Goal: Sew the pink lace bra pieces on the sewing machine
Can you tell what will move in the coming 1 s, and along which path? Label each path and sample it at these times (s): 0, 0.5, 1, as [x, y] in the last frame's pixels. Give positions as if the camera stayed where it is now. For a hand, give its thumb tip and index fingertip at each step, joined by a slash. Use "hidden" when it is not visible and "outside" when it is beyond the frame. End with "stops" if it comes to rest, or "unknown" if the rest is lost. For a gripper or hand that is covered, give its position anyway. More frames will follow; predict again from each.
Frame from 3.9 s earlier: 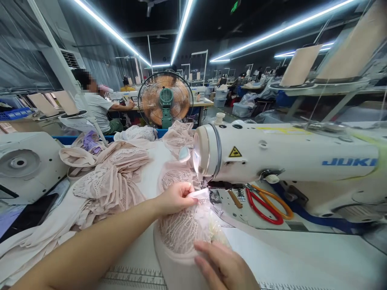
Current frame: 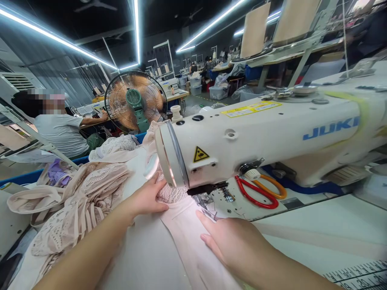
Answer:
left hand: [166, 204]/[171, 181] [223, 282]/[218, 255] [211, 285]/[215, 262]
right hand: [207, 234]/[199, 215] [251, 278]/[243, 282] unknown

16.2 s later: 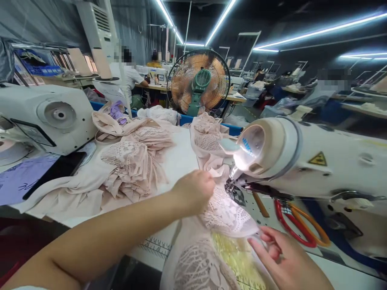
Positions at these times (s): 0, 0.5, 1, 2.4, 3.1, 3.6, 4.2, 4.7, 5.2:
pink lace bra: [209, 226] [193, 219] [197, 205] [196, 205] [193, 196] [195, 202] [212, 214] [209, 221] [209, 217]
left hand: [211, 196]/[210, 190] [198, 212]/[202, 215] [230, 242]/[234, 222] [233, 210]/[227, 210] [225, 186]/[226, 187] unknown

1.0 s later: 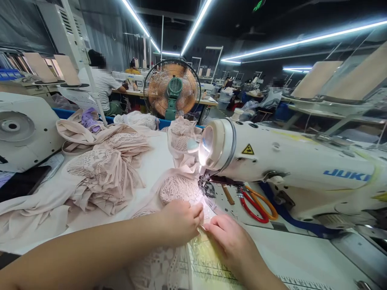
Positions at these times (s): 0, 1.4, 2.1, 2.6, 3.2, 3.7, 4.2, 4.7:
pink lace bra: [172, 205] [170, 206] [167, 198] [169, 204] [184, 212] [183, 219] [184, 215] [184, 210]
left hand: [201, 234]/[204, 216] [202, 205]/[199, 206] [195, 183]/[198, 184] unknown
right hand: [213, 230]/[211, 237] [217, 222]/[204, 212] [214, 220]/[206, 214] [213, 217]/[203, 208] [204, 219]/[200, 234] [210, 220]/[198, 211] [212, 213]/[201, 205] [212, 210]/[202, 201]

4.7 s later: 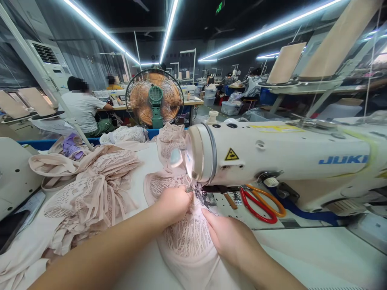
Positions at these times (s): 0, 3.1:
pink lace bra: [184, 230] [186, 201]
left hand: [184, 206]/[189, 197] [203, 283]/[209, 244]
right hand: [214, 225]/[203, 214] [241, 266]/[224, 264]

